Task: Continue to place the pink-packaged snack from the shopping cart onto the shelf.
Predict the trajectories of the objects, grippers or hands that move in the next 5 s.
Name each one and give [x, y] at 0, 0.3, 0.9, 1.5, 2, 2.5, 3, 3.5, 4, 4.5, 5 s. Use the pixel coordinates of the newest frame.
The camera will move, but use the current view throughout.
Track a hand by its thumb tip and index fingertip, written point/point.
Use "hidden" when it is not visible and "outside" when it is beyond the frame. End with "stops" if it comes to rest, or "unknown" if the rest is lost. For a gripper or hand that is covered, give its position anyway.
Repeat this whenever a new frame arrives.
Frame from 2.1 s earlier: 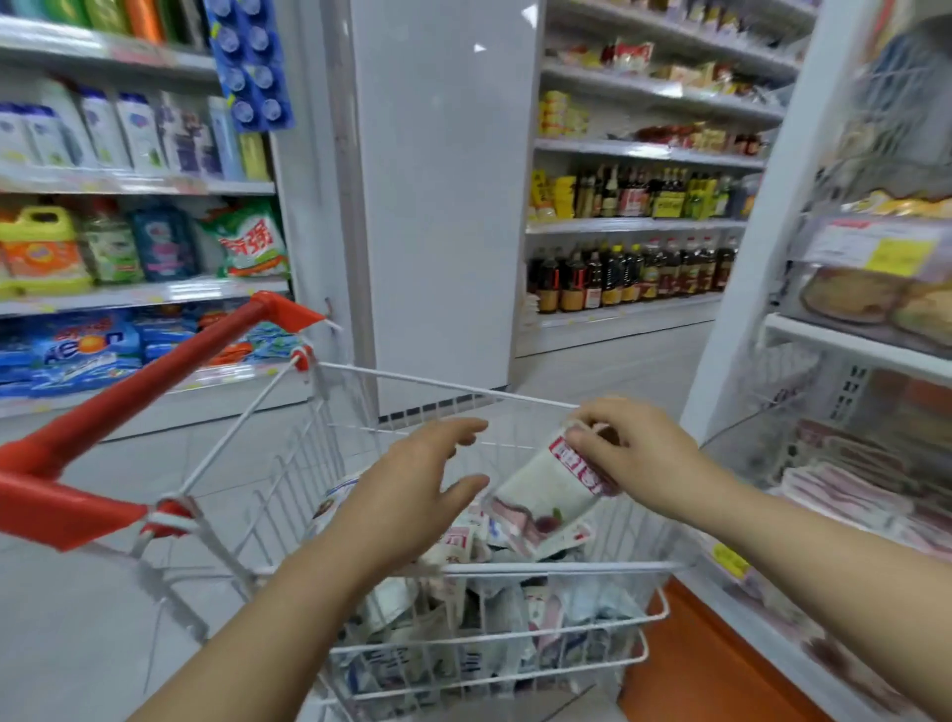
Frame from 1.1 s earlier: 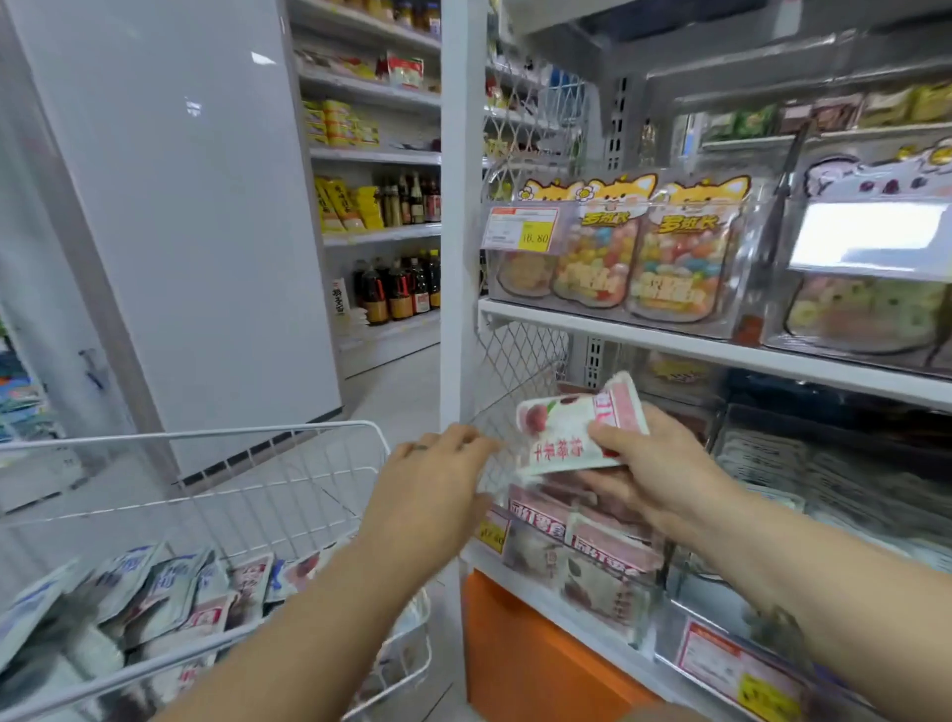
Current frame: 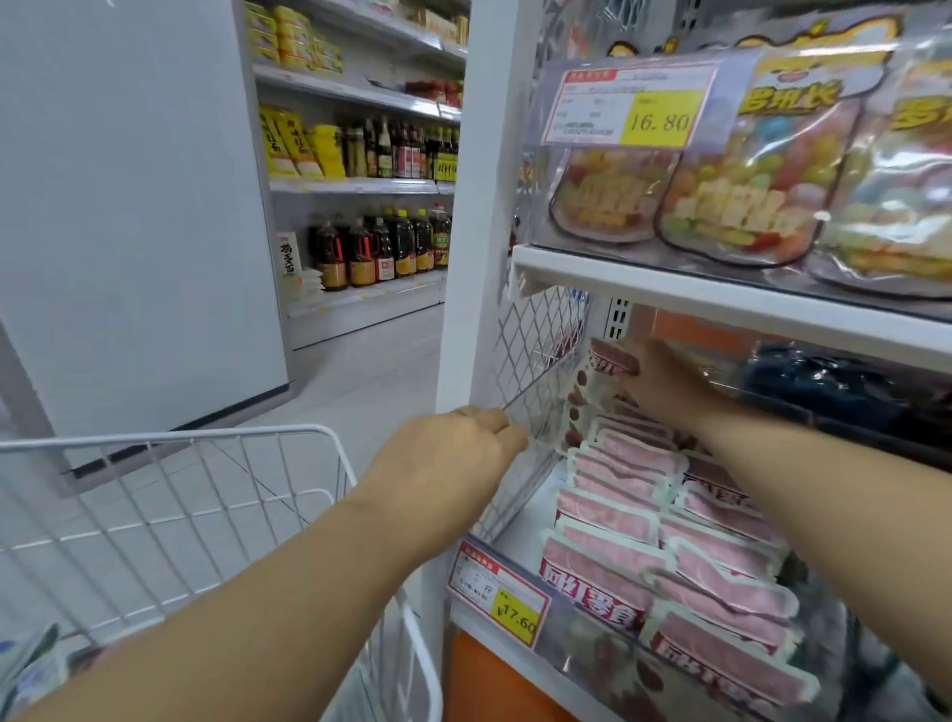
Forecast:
pink and white snack pouch: [601, 387] [581, 416] [574, 439] hidden hidden hidden hidden hidden hidden hidden hidden
pink and white snack pouch: hidden hidden hidden [186, 713] [259, 645] [109, 675] [448, 657] [623, 398] [590, 385] [574, 415] [571, 429]
left hand: [469, 476]/[514, 450] [459, 505]/[504, 471] [472, 483]/[503, 447] outside outside outside [413, 631]/[399, 610] [517, 510]/[515, 444] [493, 508]/[498, 466] stops
right hand: [608, 381]/[611, 381] [595, 400]/[608, 414] [559, 443]/[549, 419] outside/[213, 650] [318, 689]/[275, 619] outside/[96, 581] outside/[496, 391] [647, 422]/[652, 386] [615, 382]/[600, 363] [592, 415]/[583, 409] [581, 398]/[560, 402]

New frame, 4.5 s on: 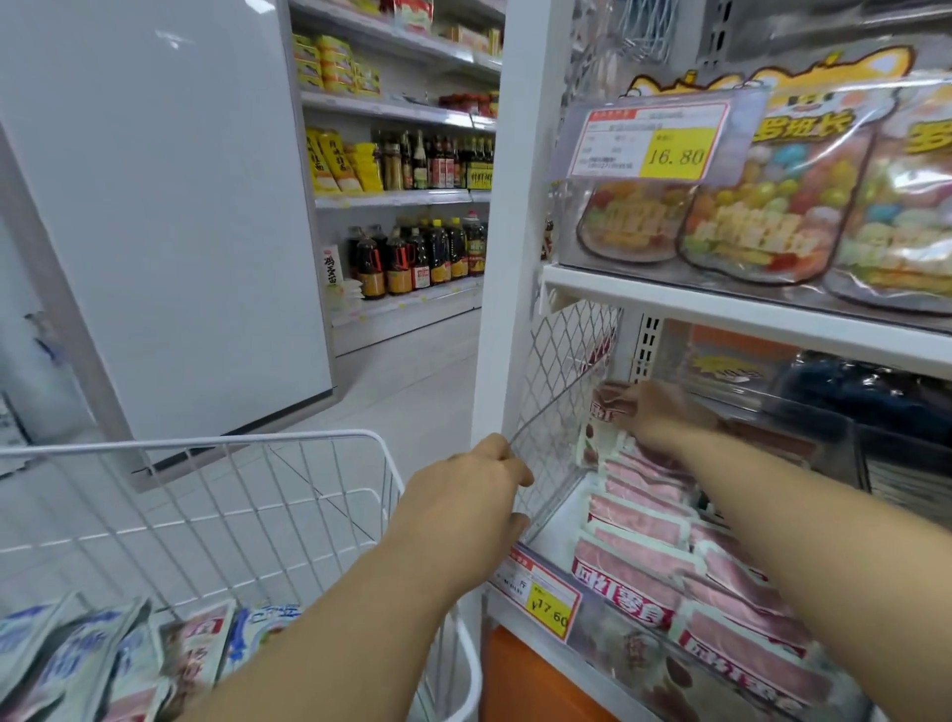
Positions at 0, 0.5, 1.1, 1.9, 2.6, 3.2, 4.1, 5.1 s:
pink and white snack pouch: [198, 655] [198, 655] [198, 655] [198, 655] [223, 621] [511, 491] [612, 373] [619, 415]
left hand: [529, 506]/[533, 466] [527, 504]/[534, 464] outside/[87, 632] outside outside [505, 582]/[494, 544] [544, 536]/[534, 471] [533, 541]/[534, 466]
right hand: [625, 421]/[616, 415] [612, 404]/[593, 408] [294, 665]/[275, 646] outside/[160, 632] [199, 621]/[159, 601] [518, 594]/[542, 559] [631, 379]/[640, 374] [639, 419]/[640, 416]

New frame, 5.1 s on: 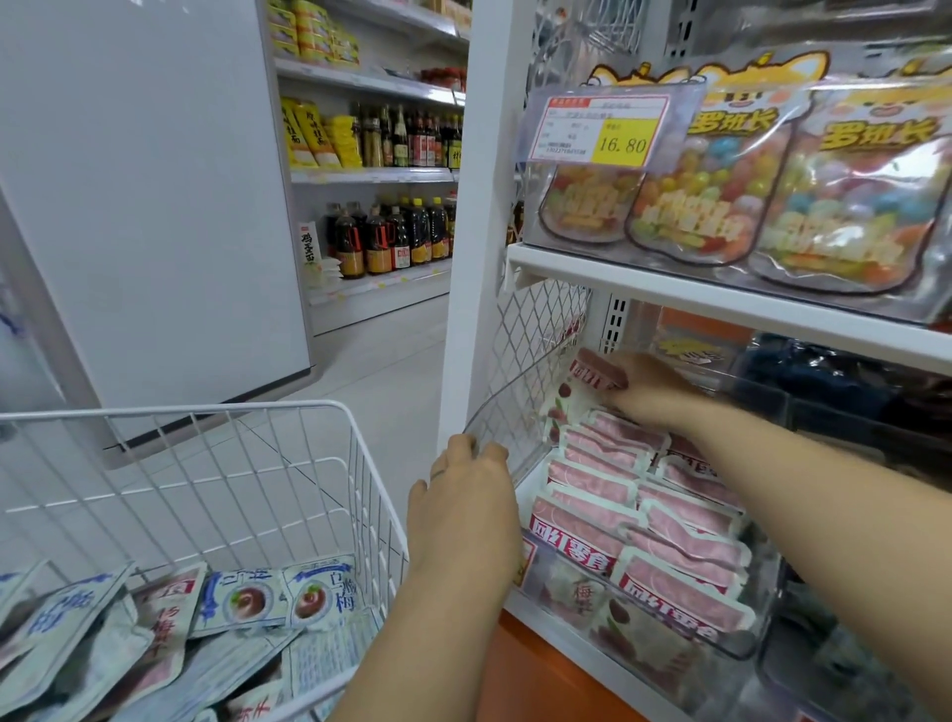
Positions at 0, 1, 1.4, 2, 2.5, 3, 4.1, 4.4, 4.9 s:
pink and white snack pouch: [585, 392] [559, 423] [550, 433] stops
pink and white snack pouch: [162, 628] [162, 628] [162, 628] [162, 628] [162, 628] [174, 640] [614, 412] [589, 364] [586, 379]
left hand: [496, 502]/[499, 434] [499, 506]/[503, 435] [226, 567]/[243, 481] outside outside outside [511, 482]/[499, 418] [510, 499]/[503, 435] [491, 506]/[491, 458]
right hand: [600, 393]/[601, 390] [583, 421]/[560, 391] [368, 558]/[340, 544] outside/[238, 699] [180, 625]/[199, 584] [175, 598]/[185, 594] [626, 432]/[622, 401] [604, 380]/[605, 354] [600, 392]/[604, 371]

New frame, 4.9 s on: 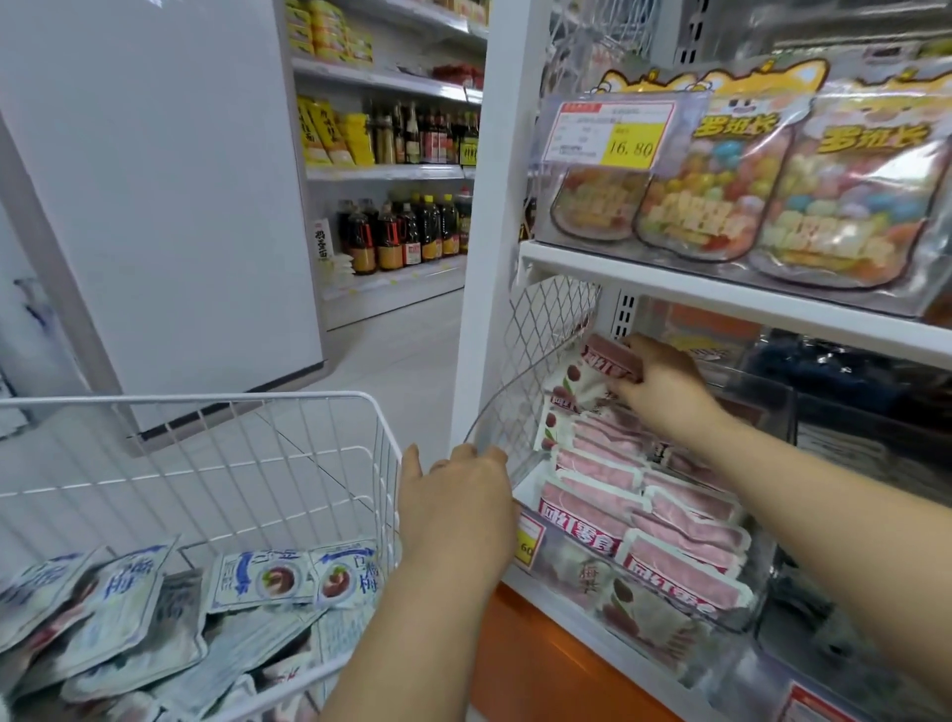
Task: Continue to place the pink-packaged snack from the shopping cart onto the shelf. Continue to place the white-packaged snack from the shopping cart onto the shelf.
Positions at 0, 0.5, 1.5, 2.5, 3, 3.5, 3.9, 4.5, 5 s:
white and blue snack pouch: hidden hidden hidden hidden [272, 633] [285, 592] [287, 478] [816, 577] [905, 529]
left hand: [503, 490]/[502, 446] [513, 487]/[505, 441] [517, 488]/[505, 443] [297, 561]/[300, 488] [220, 705]/[263, 606] [264, 604]/[243, 593] [221, 481]/[206, 511] [707, 486]/[682, 537] [920, 522]/[886, 489]
right hand: [608, 385]/[613, 365] [570, 404]/[585, 414] [564, 404]/[577, 419] [383, 517]/[365, 496] [377, 512]/[356, 487] [376, 511]/[352, 491] [397, 491]/[403, 440] [824, 600]/[771, 565] [929, 565]/[914, 514]

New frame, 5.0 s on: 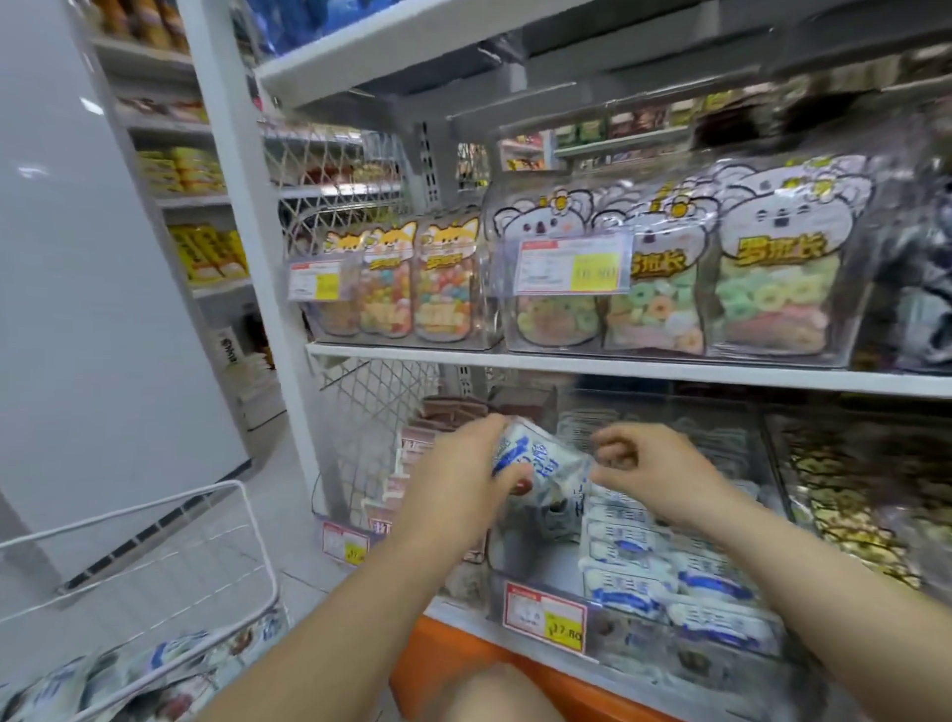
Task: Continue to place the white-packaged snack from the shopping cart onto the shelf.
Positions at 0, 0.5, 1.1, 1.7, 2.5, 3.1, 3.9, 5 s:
white and blue snack pouch: [538, 466] [567, 489] [576, 489] [582, 480] [546, 517] stops
white and blue snack pouch: hidden hidden hidden hidden hidden [32, 719] [50, 672] [538, 447]
left hand: [530, 460]/[511, 446] [545, 499]/[554, 473] [539, 487]/[560, 461] [551, 473]/[563, 447] [21, 660]/[39, 627] outside outside [504, 569]/[507, 513]
right hand: [585, 483]/[587, 453] [613, 512]/[629, 517] [617, 514]/[646, 531] [619, 513]/[644, 530] [207, 618]/[206, 605] outside/[81, 663] [100, 661]/[61, 632] [544, 456]/[544, 419]

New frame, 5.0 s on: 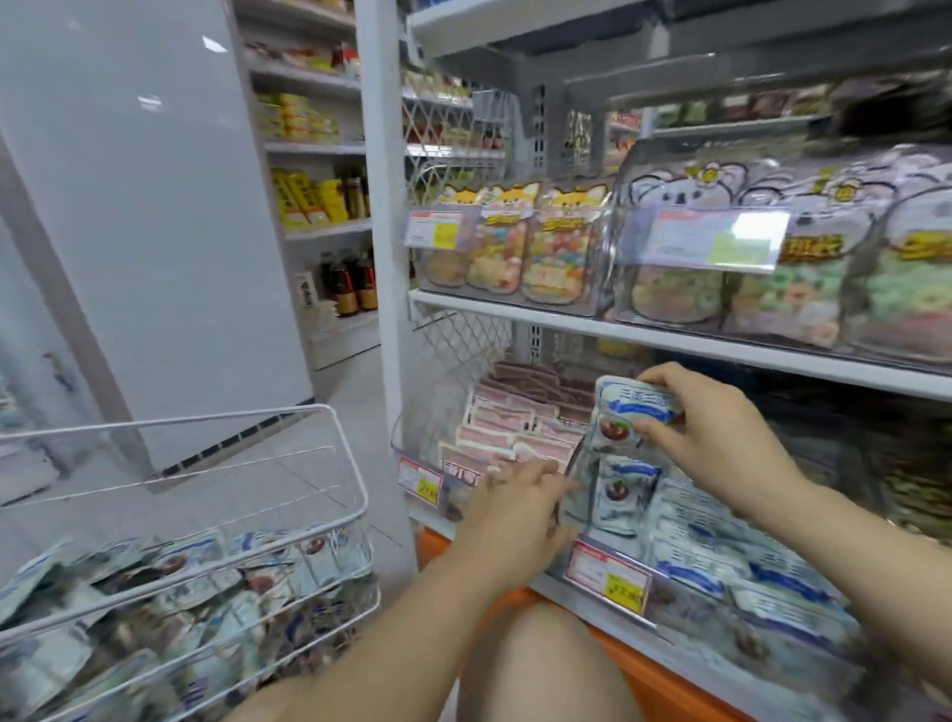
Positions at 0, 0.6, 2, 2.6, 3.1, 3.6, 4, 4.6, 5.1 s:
white and blue snack pouch: [628, 418] [620, 482] [614, 494] [614, 494] [614, 494] [614, 494] [614, 494] [614, 494] hidden
white and blue snack pouch: hidden hidden hidden hidden [311, 641] [305, 634] [238, 522] [485, 444] [621, 465]
left hand: [571, 527]/[578, 478] [571, 555]/[580, 513] [113, 568]/[121, 546] [89, 571]/[131, 551] [82, 569]/[126, 549] [92, 565]/[124, 557] [109, 546]/[126, 518] [487, 460]/[488, 424] [565, 546]/[579, 510]
right hand: [630, 429]/[635, 393] [623, 483]/[648, 465] [271, 549]/[292, 556] [299, 633]/[322, 616] [289, 627]/[291, 630] [284, 601]/[280, 611] [253, 487]/[237, 482] [477, 449]/[484, 418] [617, 465]/[638, 450]

